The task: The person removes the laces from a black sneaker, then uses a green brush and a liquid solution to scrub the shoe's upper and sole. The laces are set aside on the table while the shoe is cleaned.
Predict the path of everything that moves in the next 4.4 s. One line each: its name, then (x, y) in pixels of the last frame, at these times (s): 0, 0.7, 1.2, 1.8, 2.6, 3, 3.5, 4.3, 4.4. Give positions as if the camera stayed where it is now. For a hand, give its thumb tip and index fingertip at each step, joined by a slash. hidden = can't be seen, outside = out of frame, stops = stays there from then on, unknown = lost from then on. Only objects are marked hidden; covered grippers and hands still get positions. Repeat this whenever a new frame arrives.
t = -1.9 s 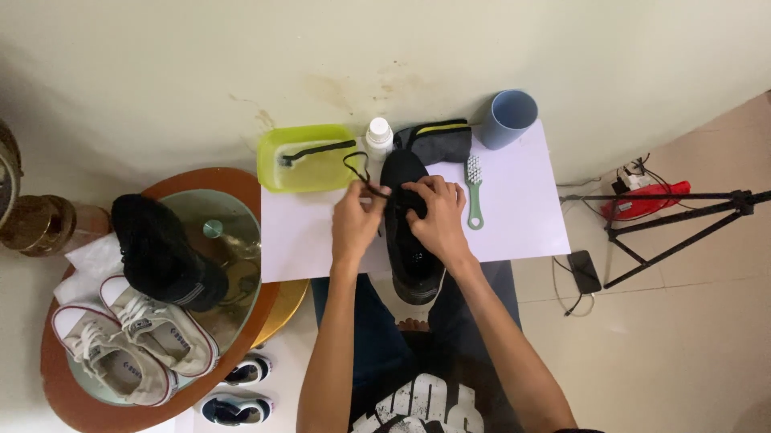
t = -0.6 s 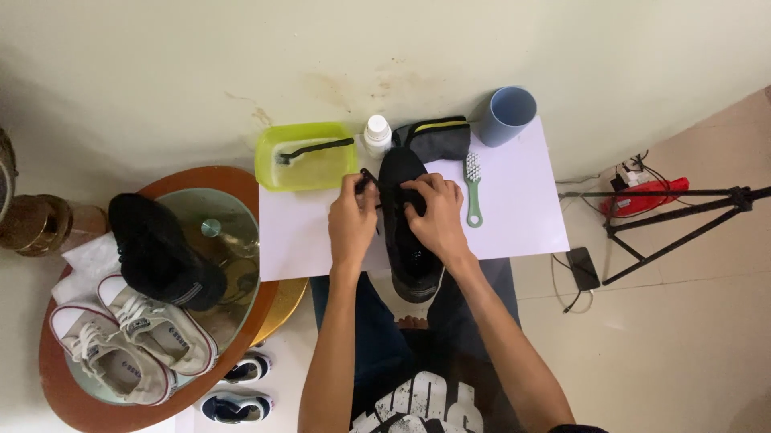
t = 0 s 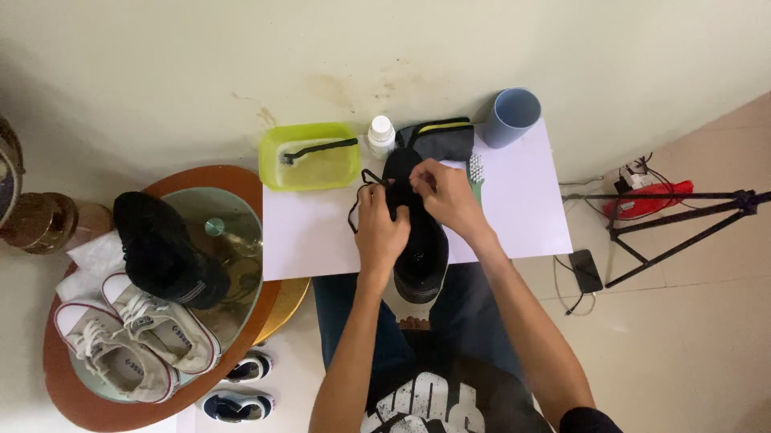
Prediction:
black shoelace: (371, 184) (404, 187) (411, 190) (413, 189) (435, 185) (431, 185) (441, 182) (394, 186) (394, 185)
left hand: (400, 208)/(388, 190) (386, 213)/(389, 190) (384, 215)/(387, 195) (386, 215)/(389, 192) (386, 214)/(389, 194) (386, 214)/(387, 193) (386, 214)/(388, 192) (393, 210)/(384, 198) (391, 209)/(381, 196)
right hand: (415, 182)/(413, 180) (434, 165)/(427, 171) (433, 196)/(435, 191) (451, 157)/(448, 165) (451, 164)/(448, 168) (437, 194)/(440, 177) (453, 193)/(449, 183) (405, 183)/(405, 181) (408, 165)/(404, 164)

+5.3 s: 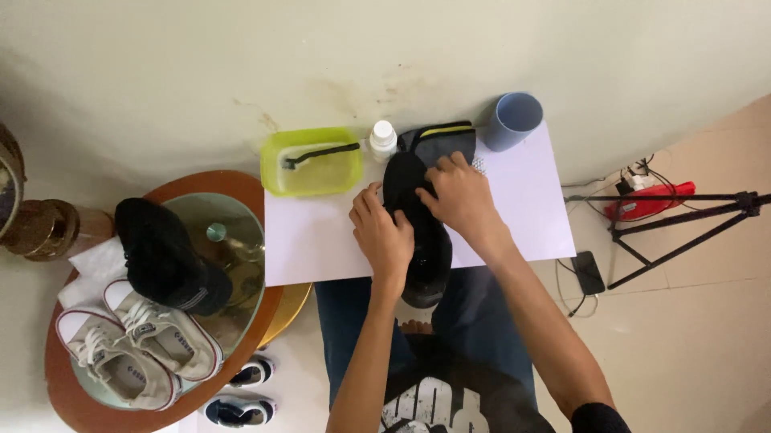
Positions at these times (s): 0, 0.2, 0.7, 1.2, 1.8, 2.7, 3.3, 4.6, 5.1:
black sneaker: (422, 229) (419, 230) (420, 227) (422, 232) (421, 231) (418, 232) (436, 241) stops
black shoelace: (422, 186) (425, 184) (462, 123) (441, 190) (436, 162) (413, 188) (426, 186) (397, 187) (409, 189)
left hand: (395, 215)/(379, 187) (396, 215)/(378, 186) (396, 211)/(377, 180) (397, 215)/(379, 181) (396, 214)/(379, 180) (396, 195)/(392, 195) (393, 174)/(395, 179) (374, 163)/(385, 149) (390, 166)/(394, 149)
right hand: (423, 190)/(432, 183) (423, 186)/(427, 183) (480, 92)/(468, 114) (417, 202)/(444, 188) (420, 166)/(417, 171) (413, 194)/(412, 186) (424, 191)/(423, 184) (411, 162)/(391, 193) (398, 192)/(395, 129)

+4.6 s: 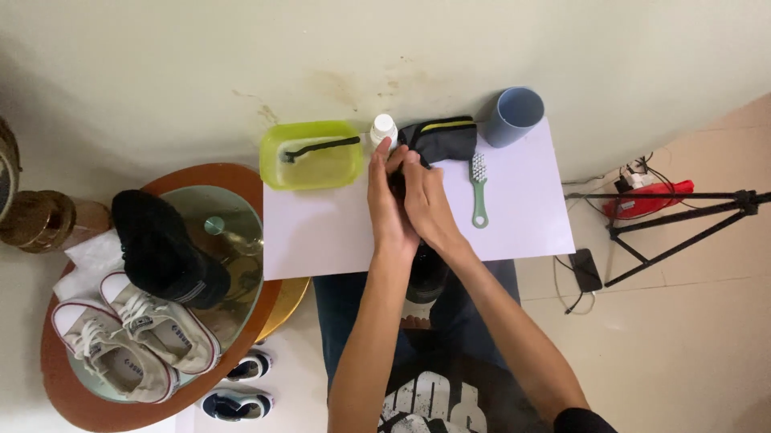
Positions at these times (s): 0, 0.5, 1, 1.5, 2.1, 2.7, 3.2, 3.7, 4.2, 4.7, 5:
black shoelace: (398, 182) (410, 183) (436, 204) (431, 191) (448, 163) (518, 167) (502, 162) stops
green scrub brush: (478, 189) (478, 189) (478, 189) (478, 189) (478, 189) (478, 189) (478, 189) (525, 172) (494, 191) (487, 182) (427, 161)
left hand: (375, 157)/(386, 142) (391, 160)/(395, 143) (437, 173)/(449, 171) (415, 157)/(425, 185) (450, 164)/(437, 123) (478, 175)/(480, 153) (473, 174)/(476, 158) (443, 166)/(448, 153) (406, 184)/(410, 173) (408, 181)/(412, 170) (405, 169)/(412, 166)
right hand: (412, 156)/(392, 188) (399, 186)/(397, 122) (428, 158)/(409, 127) (450, 140)/(422, 140) (455, 143)/(438, 145) (508, 165)/(520, 145) (502, 179)/(509, 150) (474, 194)/(489, 194) (471, 215)/(480, 198) (470, 199)/(470, 193) (420, 186)/(419, 175)

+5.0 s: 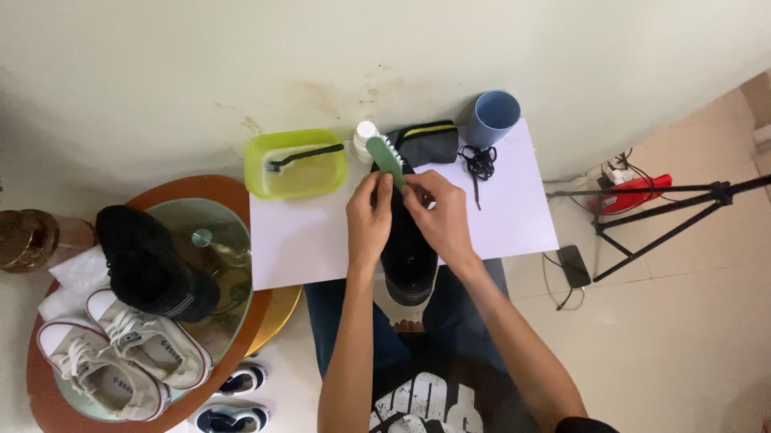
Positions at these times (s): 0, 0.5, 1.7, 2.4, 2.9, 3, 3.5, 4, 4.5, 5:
black sneaker: (405, 231) (396, 228) (391, 236) (390, 237) (409, 222) (407, 230) stops
green scrub brush: (390, 166) (327, 172) (300, 177) (306, 172) (308, 170) (309, 170) (312, 169) (312, 168) (299, 174) (275, 179)
dark gray folded cloth with yellow stripe: (425, 143) (425, 143) (425, 143) (425, 143) (425, 143) (425, 143) (425, 143) (416, 148) (381, 135) (292, 250)
left hand: (387, 175)/(394, 171) (332, 178)/(348, 179) (303, 182)/(302, 176) (302, 179)/(305, 171) (299, 176)/(305, 168) (298, 175)/(305, 169) (300, 174)/(304, 167) (308, 182)/(308, 169) (298, 186)/(299, 174) (283, 189)/(287, 172)
right hand: (402, 190)/(401, 180) (412, 258)/(411, 238) (431, 194)/(413, 182) (410, 236)/(417, 218) (444, 206)/(439, 211) (438, 210)/(433, 215) (432, 168)/(415, 146) (415, 168)/(410, 140) (395, 161)/(389, 123) (285, 268)/(277, 268)

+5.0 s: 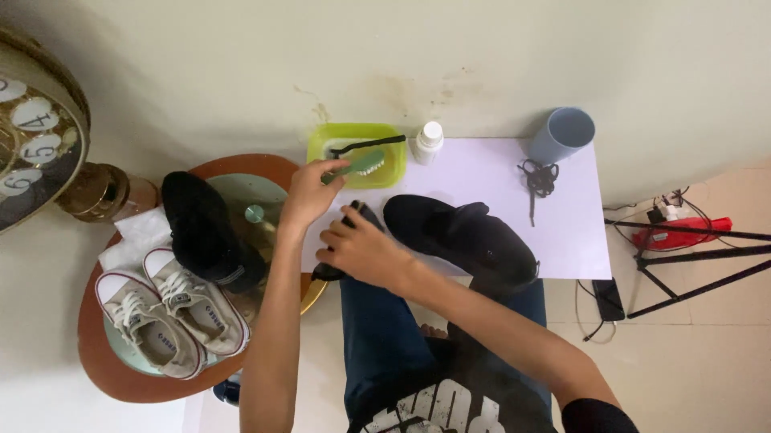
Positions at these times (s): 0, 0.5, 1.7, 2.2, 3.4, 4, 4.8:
black sneaker: (461, 239) (461, 239) (461, 239) (463, 226) (478, 236) (476, 231) (479, 238)
green scrub brush: (357, 166) (364, 162) (365, 164) (355, 166) (443, 219) (478, 238) (490, 235)
dark gray folded cloth with yellow stripe: (347, 238) (337, 219) (352, 223) stops
left hand: (345, 177)/(350, 161) (351, 170)/(358, 155) (350, 172)/(354, 161) (343, 181)/(343, 171) (428, 212)/(430, 207) (475, 223)/(464, 219) (486, 224)/(479, 221)
right hand: (335, 254)/(329, 253) (308, 231)/(317, 240) (432, 269)/(417, 263) (465, 242)/(473, 243) (528, 182)/(482, 200) (522, 182)/(479, 199) (530, 182)/(470, 199)

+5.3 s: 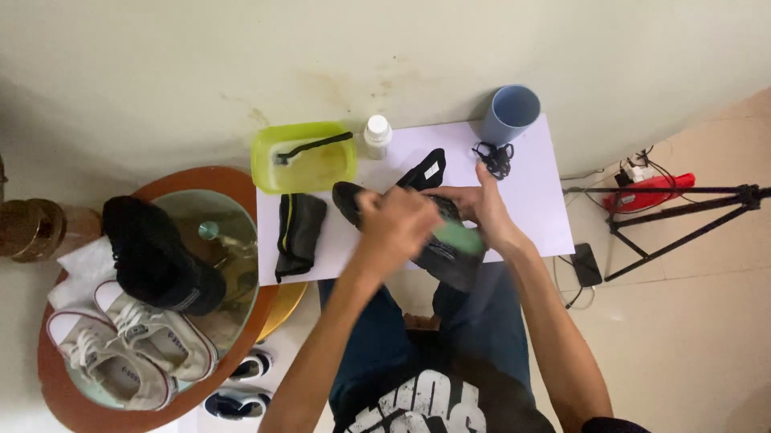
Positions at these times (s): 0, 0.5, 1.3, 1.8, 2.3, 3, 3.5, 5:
green scrub brush: (448, 233) (435, 209) (400, 196) (406, 205) (426, 224) (418, 204) (421, 211) (430, 241)
left hand: (439, 221)/(429, 223) (422, 209)/(414, 199) (386, 191)/(376, 197) (395, 200)/(383, 201) (421, 212)/(411, 209) (411, 194)/(401, 195) (416, 201)/(406, 201) (431, 230)/(425, 216)
right hand: (480, 167)/(421, 193) (490, 164)/(425, 190) (501, 159)/(426, 184) (500, 162)/(425, 185) (488, 170)/(424, 182) (499, 158)/(434, 164) (479, 155)/(416, 166) (489, 152)/(430, 161)

